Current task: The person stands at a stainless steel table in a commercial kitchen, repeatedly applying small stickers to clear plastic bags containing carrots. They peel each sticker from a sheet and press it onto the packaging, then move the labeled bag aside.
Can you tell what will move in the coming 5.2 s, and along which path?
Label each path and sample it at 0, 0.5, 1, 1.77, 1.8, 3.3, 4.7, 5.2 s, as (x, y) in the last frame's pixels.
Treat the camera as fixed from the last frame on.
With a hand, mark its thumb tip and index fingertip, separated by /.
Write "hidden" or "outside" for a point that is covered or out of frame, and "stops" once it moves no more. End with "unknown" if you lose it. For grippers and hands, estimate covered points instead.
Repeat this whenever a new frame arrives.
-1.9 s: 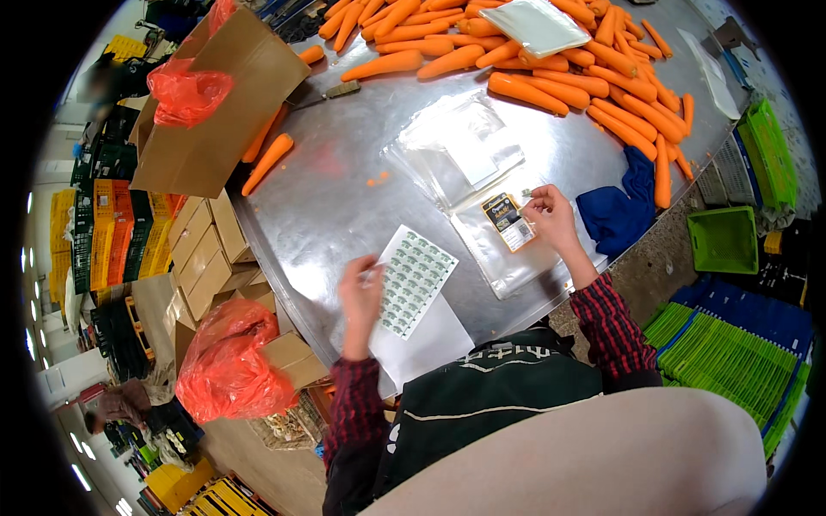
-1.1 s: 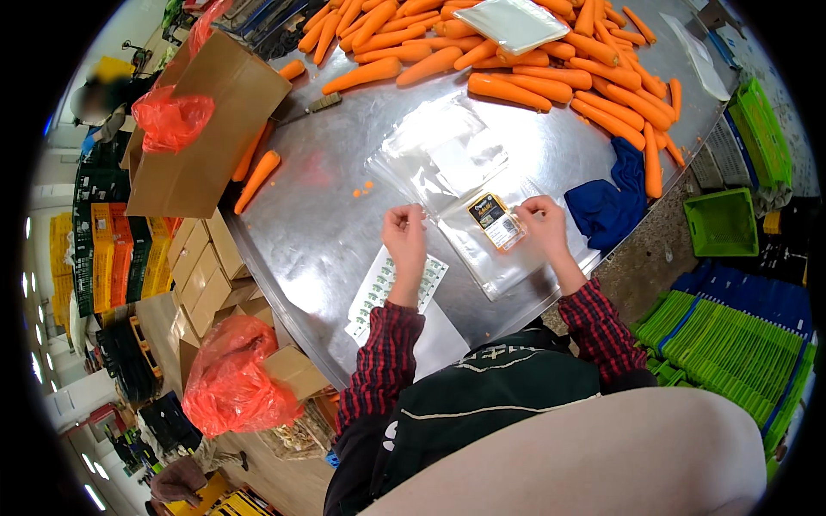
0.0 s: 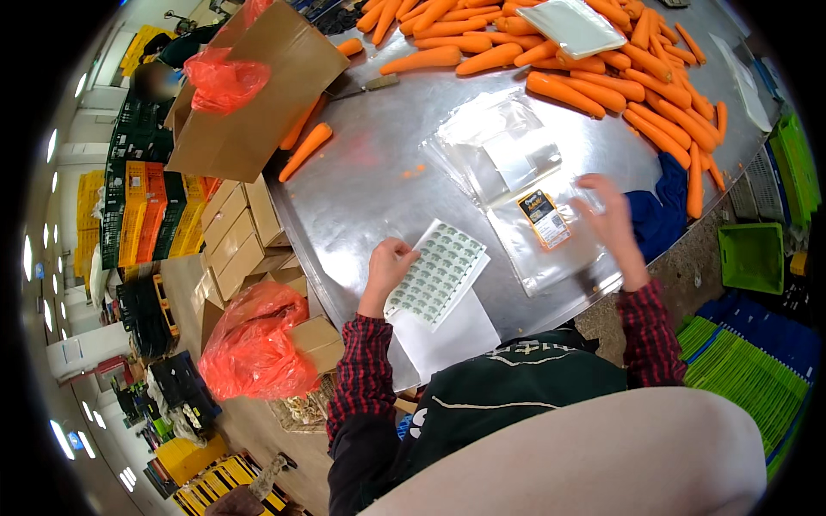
sheet of small green stickers: (438, 272) (448, 280) (448, 295) (431, 278) stops
left hand: (417, 257)/(408, 254) (429, 264)/(421, 262) (444, 272)/(433, 270) (532, 253)/(529, 239) (530, 253)/(527, 240) (524, 234)/(514, 221) (491, 205)/(487, 206) (400, 276)/(399, 269)
right hand: (577, 204)/(583, 189) (488, 247)/(496, 239) (489, 268)/(483, 258) (555, 202)/(563, 204) (564, 196)/(571, 200) (553, 211)/(555, 197) (581, 157)/(584, 154) (454, 260)/(460, 253)

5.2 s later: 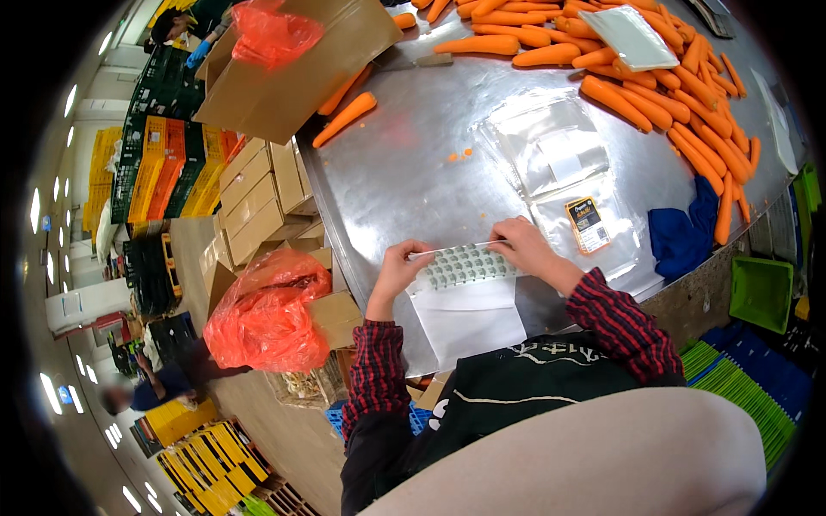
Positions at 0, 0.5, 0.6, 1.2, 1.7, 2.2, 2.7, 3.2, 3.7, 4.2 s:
sheet of small green stickers: (462, 270) (485, 284) (483, 287) (487, 274) stops
clear plastic bag with label: (587, 232) (587, 232) (587, 232) (587, 232) (587, 214) hidden hidden hidden hidden hidden
clear plastic bag with label: hidden hidden hidden hidden hidden hidden hidden (585, 233) (582, 225) (549, 151)
left hand: (431, 259)/(430, 252) (459, 251)/(458, 255) (460, 246)/(458, 254) (560, 252)/(559, 233) (529, 189)/(525, 190) (560, 235)/(555, 234) (567, 255)/(563, 246) (560, 233)/(556, 223) (564, 248)/(559, 244) (465, 201)/(459, 187)
right hand: (490, 250)/(497, 244) (486, 260)/(485, 248) (488, 261)/(487, 252) (591, 220)/(596, 223) (641, 203)/(640, 206) (649, 201)/(650, 201) (602, 213)/(605, 203) (604, 196)/(597, 191) (596, 208)/(595, 197) (519, 235)/(523, 226)

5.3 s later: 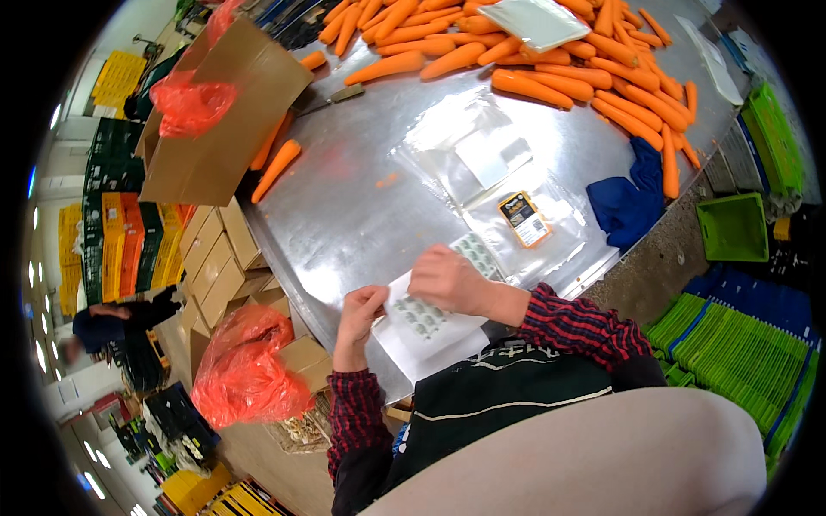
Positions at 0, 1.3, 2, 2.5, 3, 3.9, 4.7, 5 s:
sheet of small green stickers: (436, 302) (418, 288) (433, 288) (435, 287) (440, 297) (425, 285) stops
clear plastic bag with label: hidden hidden hidden hidden hidden hidden (525, 226) (513, 198)
left hand: (383, 291)/(387, 295) (513, 252)/(505, 245) (427, 271)/(419, 267) (421, 277)/(411, 279) (433, 283)/(418, 284) (511, 251)/(503, 238) (513, 246)/(511, 237) (473, 209)/(470, 212)
right hand: (425, 287)/(425, 282) (535, 206)/(543, 205) (555, 212)/(558, 194) (480, 257)/(487, 248) (470, 273)/(468, 262) (531, 212)/(538, 213) (545, 201)/(551, 195) (581, 179)/(580, 179)

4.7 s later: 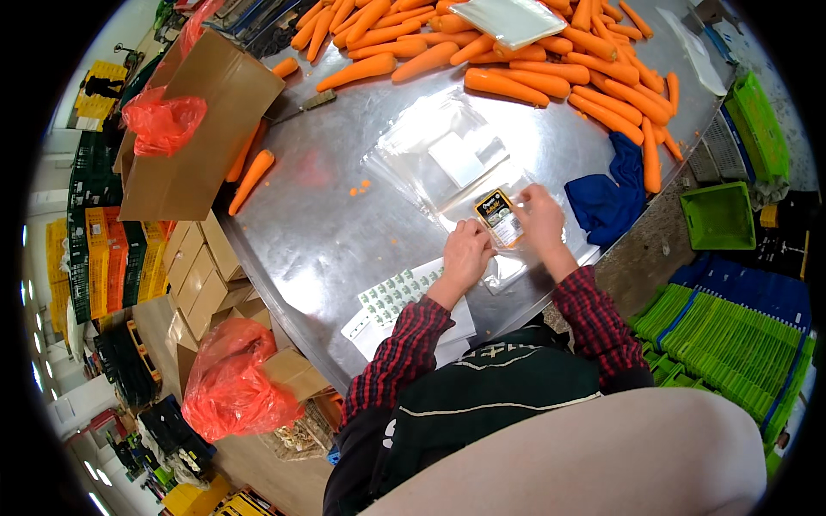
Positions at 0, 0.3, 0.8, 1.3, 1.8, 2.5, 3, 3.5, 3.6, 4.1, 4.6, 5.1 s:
sheet of small green stickers: (400, 295) (400, 295) (400, 295) (400, 295) (400, 295) (400, 295) (390, 303) (392, 311) (392, 310) (411, 293) stops
clear plastic bag with label: (502, 227) (489, 199) hidden hidden hidden hidden hidden hidden hidden hidden hidden hidden
clear plastic bag with label: hidden hidden hidden (505, 228) (501, 225) (448, 157) hidden hidden hidden hidden hidden hidden
clear plastic bag with label: hidden hidden hidden hidden hidden (502, 229) (502, 229) (502, 229) (502, 229) (502, 229) (494, 205) hidden
left hand: (491, 248)/(489, 239) (448, 212)/(445, 215) (493, 256)/(485, 248) (455, 218)/(444, 212) (490, 259)/(482, 251) (395, 228)/(386, 213) (373, 289)/(366, 302) (386, 282)/(387, 293) (382, 278)/(385, 292) (467, 249)/(461, 235) (455, 208)/(451, 210) (492, 247)/(487, 240)
right hand: (522, 200)/(528, 194) (559, 177)/(558, 177) (511, 208)/(511, 196) (522, 183)/(513, 181) (506, 206)/(502, 191) (432, 258)/(431, 243) (440, 276)/(442, 266) (421, 280)/(418, 274) (423, 284)/(419, 279) (507, 214)/(512, 216) (565, 178)/(562, 189) (525, 198)/(532, 195)

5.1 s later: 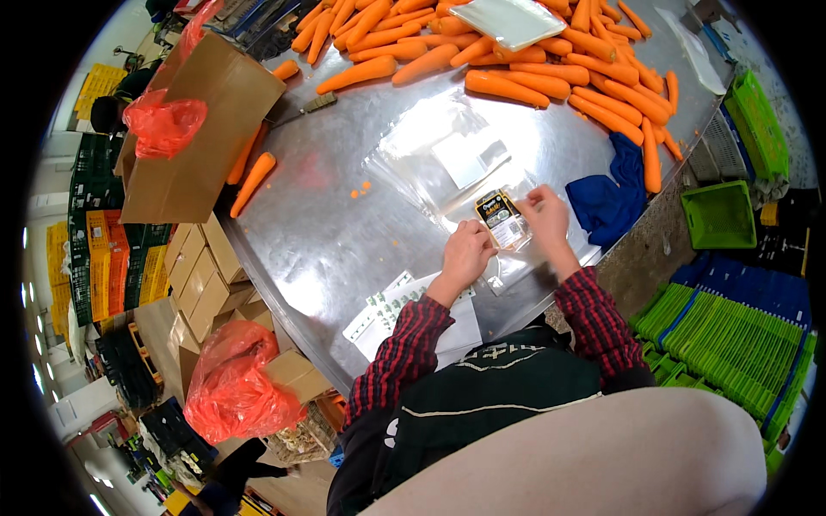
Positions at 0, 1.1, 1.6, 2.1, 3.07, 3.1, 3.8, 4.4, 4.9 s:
clear plastic bag with label: hidden (506, 228) (501, 224) (441, 169) hidden hidden hidden hidden hidden
clear plastic bag with label: hidden hidden hidden (491, 239) (491, 239) (491, 239) (516, 223) hidden hidden
left hand: (493, 249)/(488, 242) (458, 214)/(449, 209) (494, 251)/(486, 244) (400, 202)/(397, 198) (373, 302)/(378, 305) (369, 304)/(374, 306) (493, 248)/(489, 243) (495, 254)/(490, 242) (405, 214)/(399, 214)
right hand: (525, 200)/(532, 196) (526, 181)/(517, 179) (502, 203)/(499, 190) (463, 224)/(465, 212) (400, 307)/(399, 301) (405, 300)/(405, 294) (534, 197)/(542, 189) (514, 212)/(520, 210) (602, 201)/(610, 196)

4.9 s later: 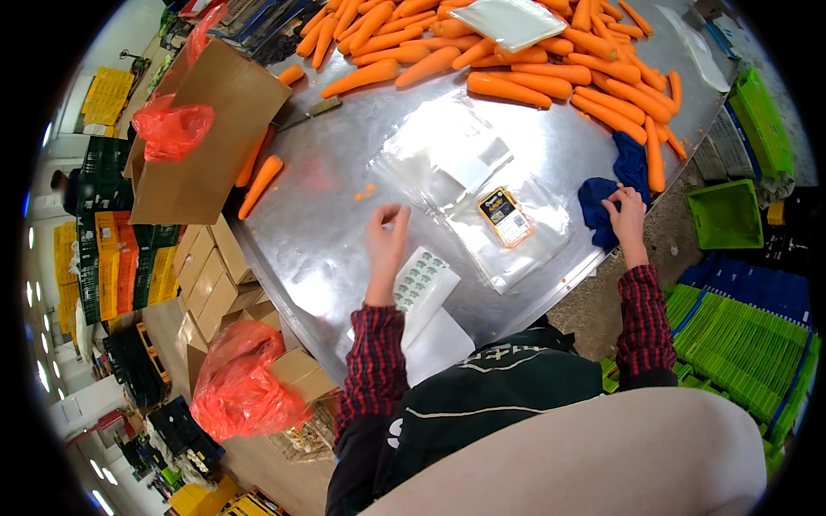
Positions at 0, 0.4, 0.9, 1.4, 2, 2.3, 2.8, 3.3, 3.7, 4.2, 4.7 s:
sheet of small green stickers: (417, 285) (415, 298) (437, 302) (473, 317) (410, 298) stops
clear plastic bag with label: (507, 228) (507, 228) (507, 228) (507, 228) (507, 228) (505, 223) (486, 196) hidden hidden hidden hidden
clear plastic bag with label: hidden hidden hidden hidden hidden hidden hidden hidden (507, 227) (499, 207) hidden
left hand: (408, 217)/(403, 216) (411, 283)/(404, 279) (397, 290)/(388, 292) (393, 297)/(383, 301) (450, 248)/(444, 234) (495, 247)/(489, 239) (453, 209)/(455, 212) (492, 246)/(486, 243) (451, 209)/(442, 202) (463, 218)/(461, 223) (495, 255)/(487, 238)
right hand: (605, 200)/(613, 195) (454, 262)/(450, 239) (460, 272)/(462, 254) (442, 294)/(446, 290) (518, 208)/(520, 211) (524, 195)/(531, 201) (574, 168)/(568, 181) (525, 200)/(533, 197) (519, 201)/(522, 191) (562, 164)/(555, 163) (509, 180)/(501, 180)

